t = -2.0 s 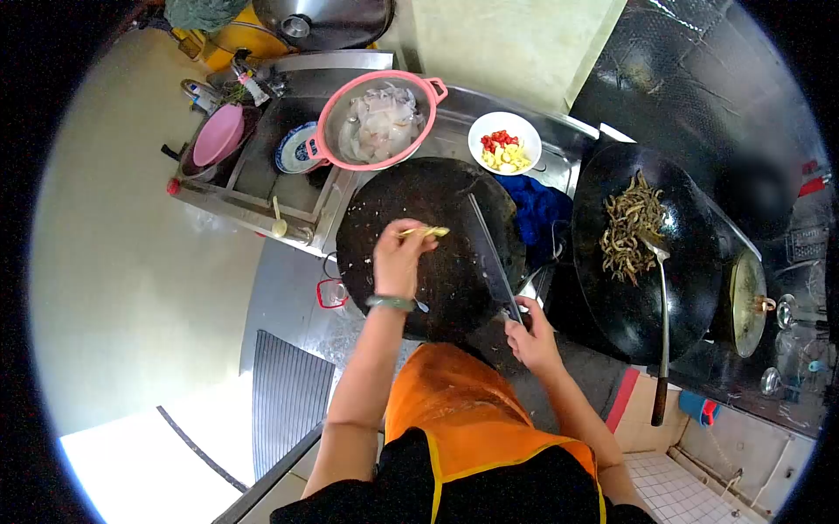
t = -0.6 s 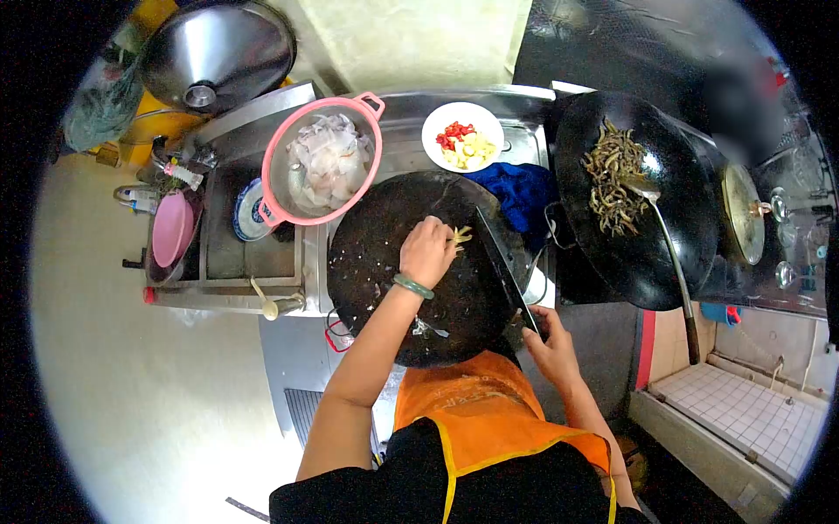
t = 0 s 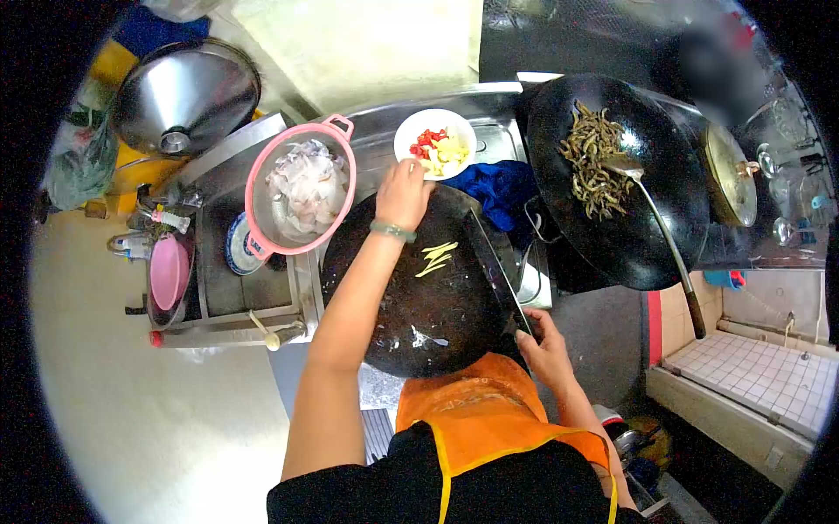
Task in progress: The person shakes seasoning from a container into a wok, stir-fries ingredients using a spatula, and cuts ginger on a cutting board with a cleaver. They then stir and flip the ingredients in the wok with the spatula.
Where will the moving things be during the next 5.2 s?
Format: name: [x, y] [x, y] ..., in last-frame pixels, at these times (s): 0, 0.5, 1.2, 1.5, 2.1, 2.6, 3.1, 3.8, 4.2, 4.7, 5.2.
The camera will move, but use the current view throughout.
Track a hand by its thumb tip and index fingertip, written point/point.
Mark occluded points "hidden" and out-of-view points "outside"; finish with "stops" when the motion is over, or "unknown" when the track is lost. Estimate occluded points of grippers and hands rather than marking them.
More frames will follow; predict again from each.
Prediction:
steel cleaver with black handle: [497, 272] [478, 280] [464, 295] [457, 295] [461, 297] [489, 295] [472, 289] [692, 263] [716, 260] [462, 271] [431, 301]
left hand: [429, 184]/[424, 171] [432, 270]/[425, 245] [429, 262]/[426, 254] [425, 267]/[422, 256] [420, 271]/[415, 253] [420, 260]/[414, 248] [437, 258]/[432, 244] [683, 184]/[711, 178] [667, 200]/[702, 199] [366, 247]/[365, 240] [407, 254]/[406, 247]
right hand: [521, 335]/[524, 315] [500, 339]/[507, 315] [490, 352]/[493, 325] [488, 350]/[487, 324] [493, 353]/[490, 331] [524, 347]/[515, 334] [501, 335]/[489, 323] [676, 315]/[679, 289] [702, 324]/[697, 299] [504, 332]/[493, 306] [479, 334]/[477, 317]

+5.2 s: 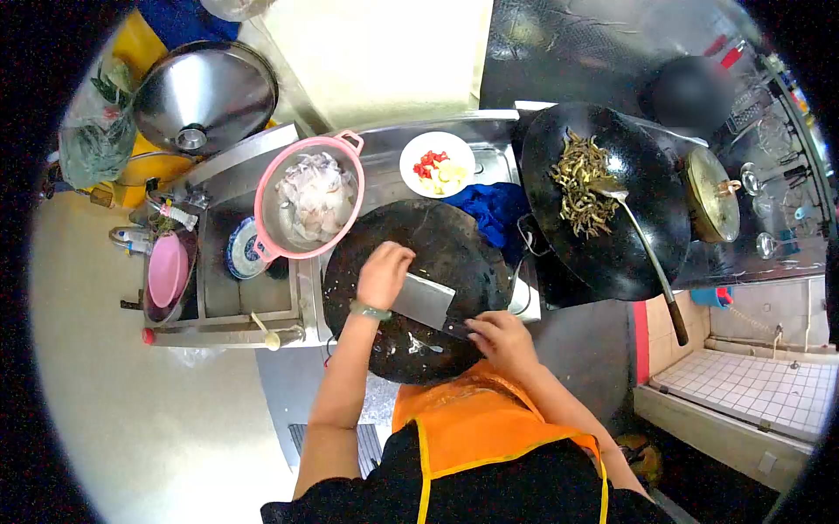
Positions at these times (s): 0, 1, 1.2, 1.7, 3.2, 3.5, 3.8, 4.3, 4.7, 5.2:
steel cleaver with black handle: [430, 305] [477, 339] stops
long metal spatula: [646, 248] [692, 284] [649, 231] [658, 236] [658, 244] [661, 261] [615, 229] [665, 243] [639, 249] [628, 262]
pile of small brown dried fish: [583, 185] [602, 194] [598, 175] [602, 169] [611, 181] [619, 188] [616, 181] [628, 187] [617, 200] [621, 207]
left hand: [409, 263]/[408, 257] [430, 249]/[433, 222] [423, 290]/[422, 261] [426, 307]/[426, 284] [452, 312]/[461, 299] [453, 312]/[462, 298] [454, 317]/[461, 305] [468, 321]/[480, 309] [476, 329]/[488, 318] [488, 328]/[504, 320]
right hand: [473, 339]/[472, 323] [745, 322]/[743, 305] [710, 268]/[693, 246] [697, 281]/[682, 255] [676, 313]/[673, 291] [697, 334]/[696, 303] [649, 286]/[643, 254] [678, 319]/[686, 297] [667, 313]/[668, 282] [659, 328]/[660, 297]

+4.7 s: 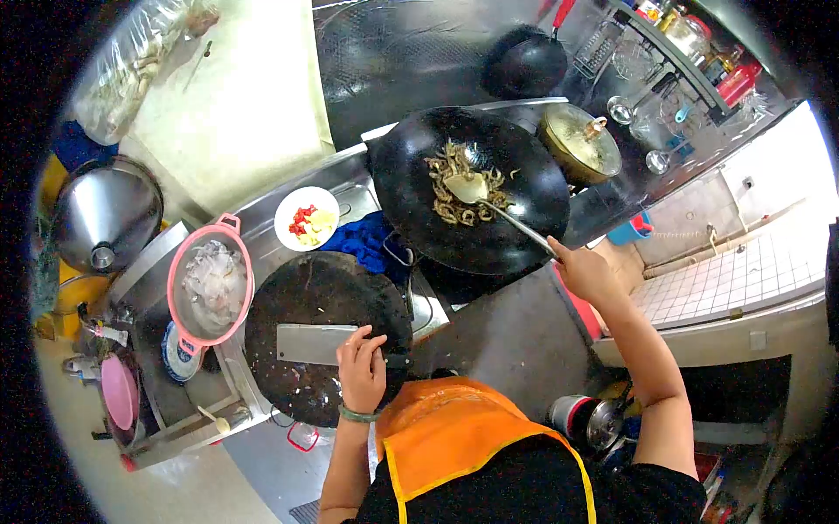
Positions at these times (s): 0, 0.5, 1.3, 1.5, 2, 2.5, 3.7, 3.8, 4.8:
long metal spatula: [511, 220] [505, 236] [567, 234] [541, 229] [526, 227] [551, 250] [538, 160] [511, 147] [548, 162]
pile of small brown dried fish: [465, 185] [468, 190] [470, 197] [467, 198] [460, 172] [468, 184] [437, 179] [434, 177] [457, 164]
left hand: [377, 351]/[382, 338] [385, 346]/[395, 333] [384, 364]/[393, 353] [390, 364]/[399, 352] [391, 363]/[399, 350] [396, 363]/[405, 350] [385, 377]/[392, 364] [392, 378]/[400, 363] [406, 371]/[415, 356]
right hand: [562, 264]/[551, 236] [560, 281]/[549, 252] [639, 241]/[616, 221] [606, 234]/[584, 221] [560, 269]/[551, 257] [627, 259]/[605, 239] [601, 169]/[588, 159] [583, 157]/[566, 142] [606, 200]/[603, 179]

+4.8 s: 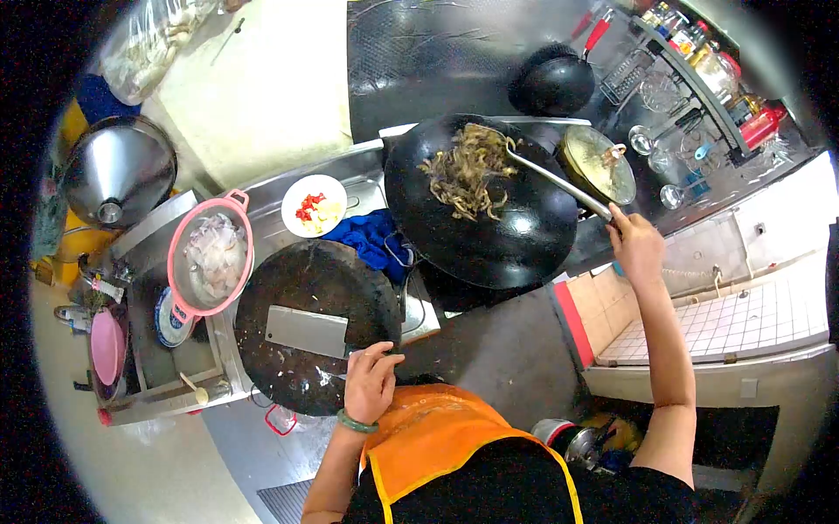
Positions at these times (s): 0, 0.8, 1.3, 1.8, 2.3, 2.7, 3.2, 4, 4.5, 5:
long metal spatula: [560, 182] [545, 184] [521, 180] [516, 230] [560, 167] [595, 213] [544, 174] [540, 221] [513, 198] [541, 205]
pile of small brown dried fish: [468, 172] [448, 179] [435, 192] [434, 195] [465, 172] [457, 189] [443, 170] [458, 198] [469, 195] [474, 198]
left hand: [389, 370]/[399, 357] [366, 368]/[375, 355] [367, 369]/[376, 357] [370, 362]/[379, 348] [386, 356]/[396, 345] [376, 361]/[385, 347] [377, 366]/[386, 354] [397, 367]/[405, 356] [414, 372]/[427, 361] [423, 369]/[435, 359]
right hand: [613, 227]/[613, 206] [610, 208]/[616, 204] [576, 202]/[586, 201] [570, 246]/[588, 259] [622, 223]/[631, 213] [643, 222]/[657, 228] [599, 218]/[610, 219] [602, 275]/[601, 248] [570, 246]/[563, 226] [590, 257]/[585, 238]

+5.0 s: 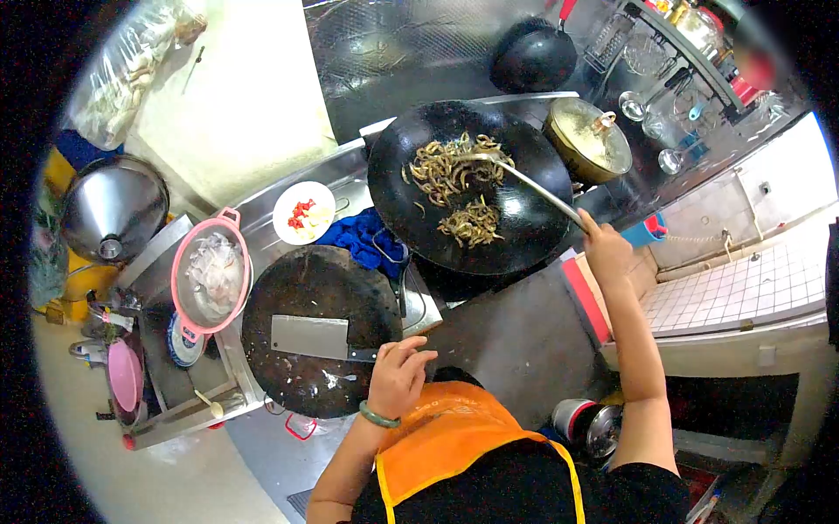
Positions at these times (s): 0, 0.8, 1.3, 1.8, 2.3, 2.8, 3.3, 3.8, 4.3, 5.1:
steel cleaver with black handle: [323, 338] [323, 338] [323, 338] [320, 337] [487, 261] [503, 240] [535, 198] [537, 279] [547, 225] [339, 333]
long metal spatula: [530, 183] [515, 224] [441, 275] [356, 302] [386, 288] [399, 280] [394, 255] [366, 268] [377, 252] [293, 281]
left hand: [421, 364]/[431, 353] [442, 369]/[451, 361] [464, 341]/[467, 345] [356, 403]/[345, 412] [356, 372]/[347, 376] [368, 359]/[361, 364] [330, 325]/[318, 328] [251, 278]/[250, 274] [259, 276]/[259, 270] [345, 372]/[348, 379]
right hand: [587, 232]/[579, 212] [573, 277]/[572, 248] [467, 387]/[470, 359] [368, 360]/[362, 350] [519, 332]/[524, 313] [530, 297]/[534, 287] [562, 266]/[563, 259] [599, 288]/[610, 279] [607, 246]/[616, 237] [380, 355]/[376, 335]

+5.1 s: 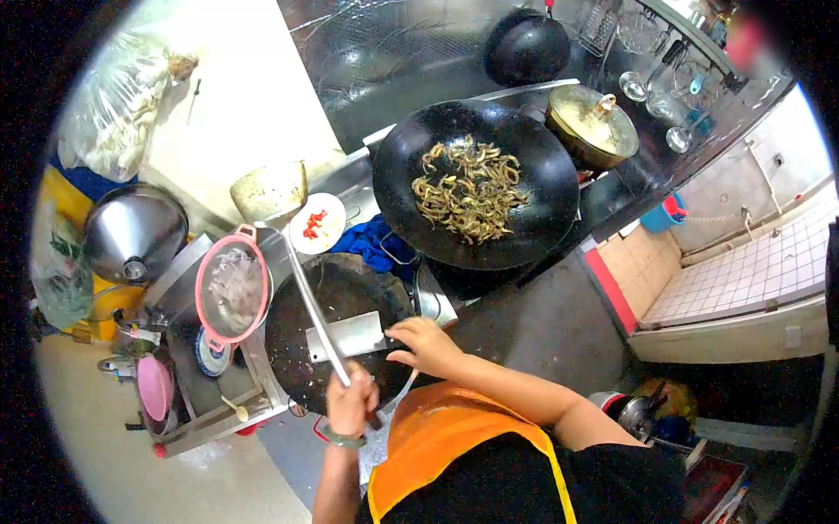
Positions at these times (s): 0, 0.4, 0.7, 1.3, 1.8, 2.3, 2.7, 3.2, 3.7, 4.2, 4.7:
long metal spatula: [304, 288] [453, 220] [577, 265] [487, 199] [539, 220] [547, 239] [547, 244] [547, 243] [548, 243] [553, 244] [557, 248]
pile of small brown dried fish: [468, 191] [468, 191] [468, 191] [459, 178] [463, 172] [470, 173] stops
small pinch of ginger slivers: hidden hidden hidden hidden hidden [327, 212] [318, 212] [318, 214] [338, 219] [308, 211] [430, 129]
left hand: [357, 371]/[361, 377] [463, 348]/[472, 326] [427, 373]/[425, 352] [404, 368]/[403, 355] [330, 225]/[333, 222] [327, 210]/[323, 208] [320, 209]/[320, 203] [318, 204]/[318, 208] [332, 216]/[335, 212] [308, 198]/[311, 198] [417, 150]/[424, 131]
right hand: [393, 354]/[388, 335] [524, 326]/[529, 316] [635, 293]/[653, 311] [542, 189]/[540, 186] [622, 251]/[618, 228] [626, 278]/[628, 258] [626, 283]/[626, 262] [623, 285]/[624, 264] [622, 284]/[624, 265] [623, 286]/[626, 268] [618, 291]/[623, 274]

